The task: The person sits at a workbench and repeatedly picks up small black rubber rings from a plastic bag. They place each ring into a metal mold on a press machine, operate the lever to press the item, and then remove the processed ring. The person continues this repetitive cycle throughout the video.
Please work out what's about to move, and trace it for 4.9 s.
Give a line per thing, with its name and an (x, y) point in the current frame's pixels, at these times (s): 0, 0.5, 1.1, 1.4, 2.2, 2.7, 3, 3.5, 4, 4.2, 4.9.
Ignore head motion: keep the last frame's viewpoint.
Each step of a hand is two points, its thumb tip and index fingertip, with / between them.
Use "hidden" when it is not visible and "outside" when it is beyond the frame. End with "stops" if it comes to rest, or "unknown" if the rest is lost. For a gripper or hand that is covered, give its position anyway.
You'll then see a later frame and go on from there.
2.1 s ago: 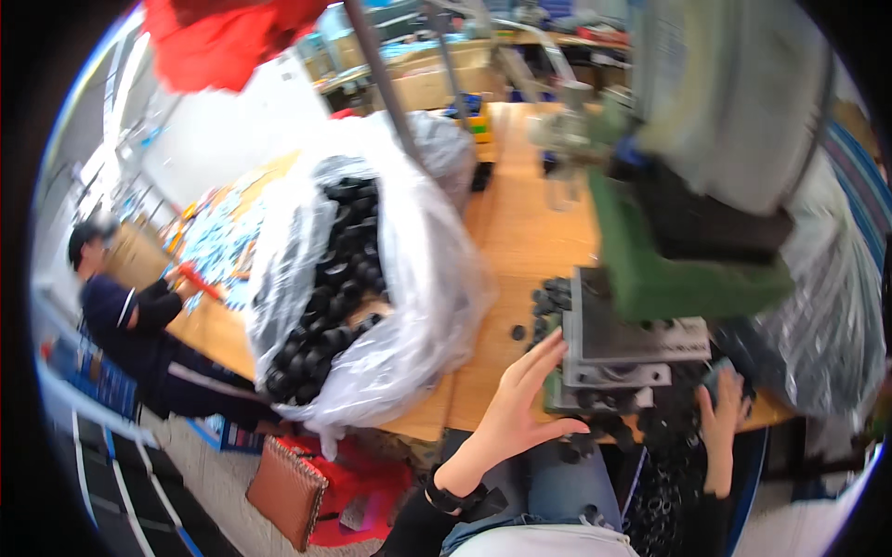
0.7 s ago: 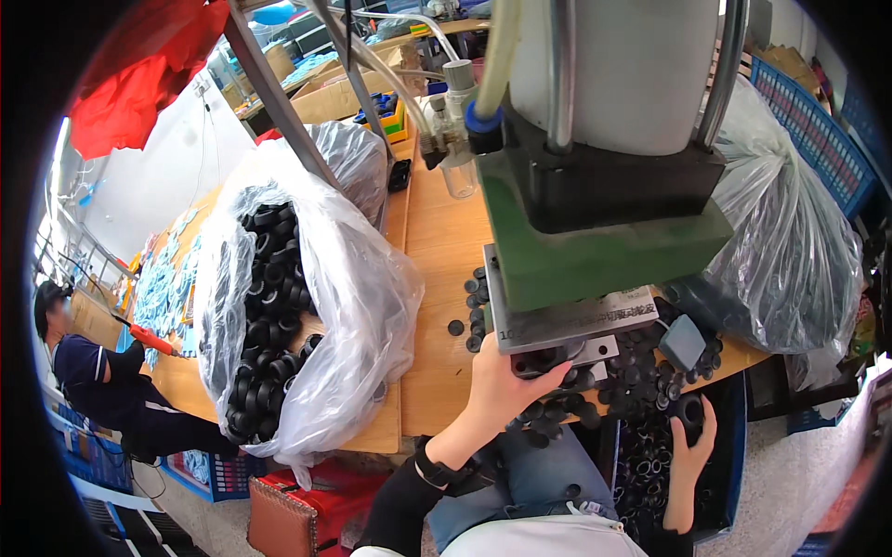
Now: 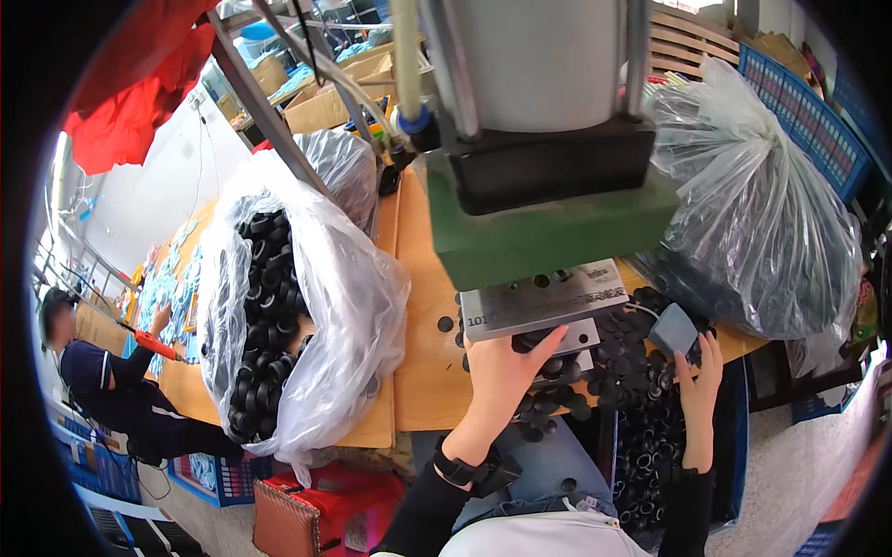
black rubber ring: (532, 340) (533, 332) (562, 337) (551, 340) (694, 416) hidden hidden hidden hidden hidden hidden
black rubber ring: hidden hidden hidden (275, 325) (386, 340) (511, 350) (523, 347) (532, 348) (557, 345) (569, 343) (602, 338)
left hand: (561, 329)/(537, 315) (542, 367)/(514, 324) (290, 345)/(277, 327) (273, 322)/(268, 312) (505, 348)/(506, 326) (533, 359)/(524, 331) (554, 335)/(536, 322) (561, 343)/(542, 329) (384, 356)/(364, 342) (303, 337)/(283, 338) (426, 369)/(395, 319)
right hand: (680, 357)/(702, 337) (644, 345)/(655, 320) (558, 338)/(577, 301) (548, 333)/(572, 301) (680, 414)/(702, 396) (669, 446)/(692, 433) (662, 451)/(690, 436) (663, 339)/(680, 316) (658, 341)/(675, 315) (584, 355)/(604, 316) (577, 346)/(604, 310)

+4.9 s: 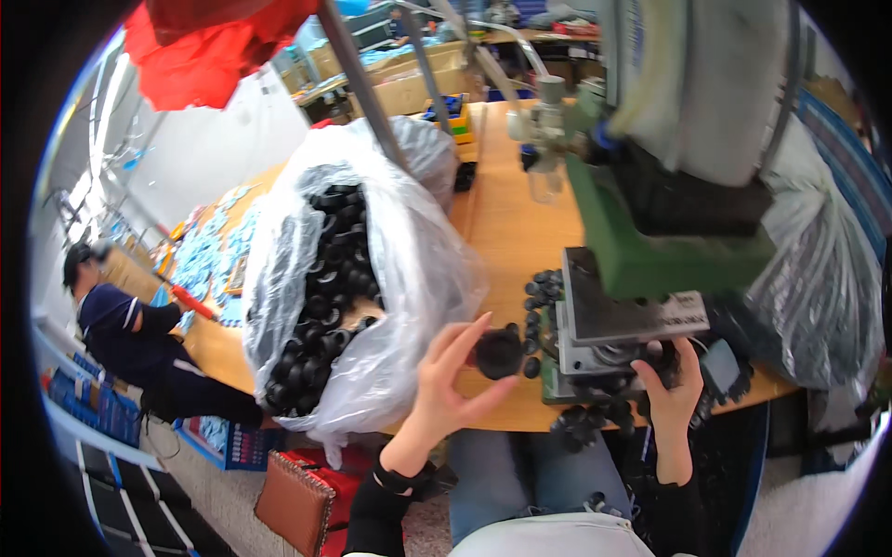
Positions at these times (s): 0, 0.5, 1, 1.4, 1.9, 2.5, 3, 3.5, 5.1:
black rubber ring: (498, 354) (597, 359) (609, 353) (626, 353) (647, 353) (716, 414) hidden hidden hidden
black rubber ring: hidden hidden hidden hidden (341, 293) (560, 373) (597, 362) hidden hidden
left hand: (501, 370)/(483, 317) (620, 362)/(607, 343) (627, 373)/(606, 325) (382, 307)/(373, 301) (350, 308)/(332, 295) (595, 382)/(578, 342) (622, 365)/(610, 344) (436, 343)/(428, 334) (618, 366)/(610, 351)
right hand: (640, 367)/(669, 336) (712, 461)/(735, 447) (700, 369)/(717, 349) (692, 374)/(704, 348) (616, 345)/(639, 324) (702, 416)/(728, 394) (700, 383)/(716, 362) (692, 375)/(703, 347) (712, 406)/(744, 381)

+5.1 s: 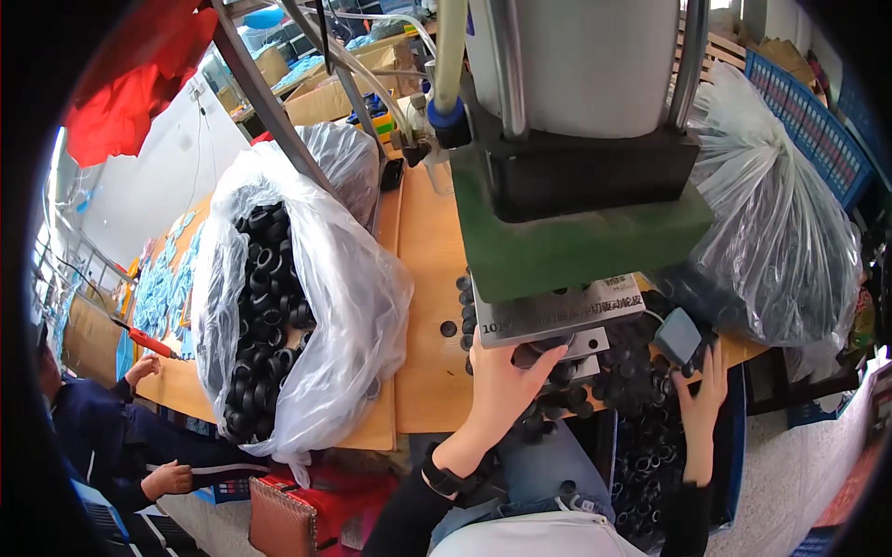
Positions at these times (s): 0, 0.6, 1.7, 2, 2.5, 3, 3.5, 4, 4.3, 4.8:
black rubber ring: (537, 351) hidden (623, 334) (709, 408) hidden hidden hidden hidden hidden hidden
black rubber ring: hidden hidden (347, 329) (513, 350) (538, 348) (538, 349) (554, 330) (570, 324) (578, 321) (591, 316)
left hand: (559, 353)/(548, 338) (360, 360)/(348, 355) (371, 344)/(343, 329) (537, 349)/(515, 324) (568, 339)/(550, 321) (569, 338)/(549, 316) (575, 337)/(549, 311) (465, 403)/(435, 373) (278, 385)/(273, 379) (313, 389)/(293, 378)
right hand: (677, 377)/(709, 348) (647, 348)/(665, 316) (612, 347)/(634, 313) (699, 405)/(716, 389) (690, 404)/(720, 389) (686, 354)/(701, 337) (662, 334)/(670, 309) (652, 337)/(662, 312) (609, 338)/(627, 305) (579, 319)/(606, 287)

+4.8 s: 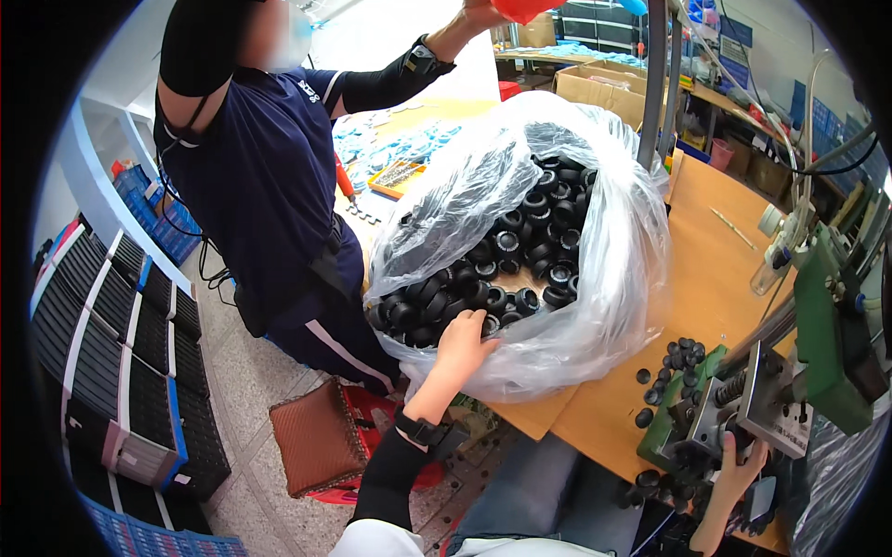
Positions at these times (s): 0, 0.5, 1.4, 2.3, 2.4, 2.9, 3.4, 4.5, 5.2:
black rubber ring: (740, 440) (763, 488) hidden hidden hidden hidden hidden hidden hidden
black rubber ring: (488, 326) (466, 319) (705, 434) (710, 438) (718, 440) (721, 435) hidden (741, 529) hidden
left hand: (497, 338)/(486, 315) (479, 314)/(475, 305) (713, 441)/(723, 410) (725, 444)/(726, 425) (730, 448)/(727, 429) (733, 445)/(724, 421) (551, 331)/(548, 320) (714, 442)/(724, 401) (725, 462)/(728, 422)
right hand: (734, 437)/(761, 427) (757, 490)/(777, 475) outside (709, 550)/(733, 547) (713, 548)/(735, 543) (741, 496)/(761, 486) (761, 501)/(774, 489) (732, 524)/(755, 516) (740, 492)/(759, 480)

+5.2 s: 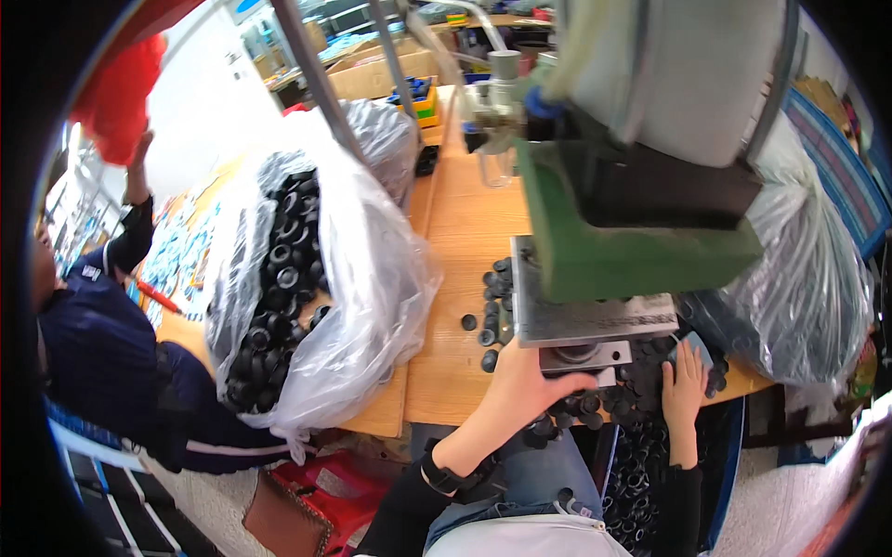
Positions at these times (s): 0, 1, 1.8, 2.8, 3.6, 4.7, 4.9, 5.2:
clear plastic bag of black rings: (318, 285) (318, 285) (318, 285) (318, 285) (313, 270) (329, 273) (321, 271) (323, 267)
black rubber ring: (573, 354) (615, 350) (702, 455) hidden hidden hidden hidden hidden
black rubber ring: hidden (315, 274) (552, 359) hidden hidden hidden hidden hidden
left hand: (588, 373)/(566, 331) (327, 276)/(313, 268) (586, 357)/(569, 338) (482, 378)/(455, 353) (393, 387)/(367, 346) (248, 401)/(226, 405) (238, 383)/(243, 373) (248, 377)/(243, 369)
right hand: (670, 366)/(685, 344) (582, 346)/(595, 325) (690, 450)/(707, 441) (683, 362)/(700, 343) (383, 313)/(408, 295) (415, 331)/(412, 307) (409, 324)/(417, 294) (270, 353)/(247, 324)

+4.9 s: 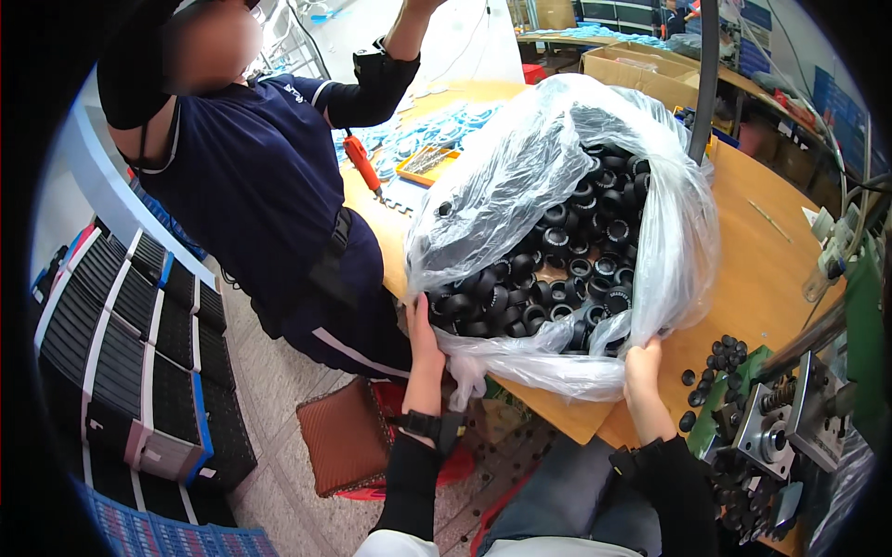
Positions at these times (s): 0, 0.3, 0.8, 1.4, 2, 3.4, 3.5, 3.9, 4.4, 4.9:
black rubber ring: hidden hidden hidden hidden hidden hidden hidden hidden (770, 449) (743, 548)
black rubber ring: hidden hidden hidden hidden (469, 336) (586, 435) (611, 446) (673, 478) (667, 443) (738, 439)
black rubber ring: hidden hidden hidden hidden hidden (762, 492) (730, 492) (702, 491) (693, 435) (760, 441)
left hand: (415, 299)/(420, 291) (436, 301)/(428, 289) (440, 315)/(419, 299) (548, 289)/(537, 273) (480, 342)/(462, 320) (589, 437)/(588, 426) (614, 451)/(614, 427) (680, 509)/(703, 463) (682, 456)/(689, 413) (753, 448)/(758, 422)
right hand: (631, 344)/(647, 320) (515, 305)/(515, 262) (495, 285)/(499, 271) (560, 280)/(552, 262) (580, 297)/(576, 285) (735, 499)/(779, 481) (705, 509)/(759, 473) (686, 520)/(733, 459) (756, 437)/(782, 423) (732, 545)/(753, 539)

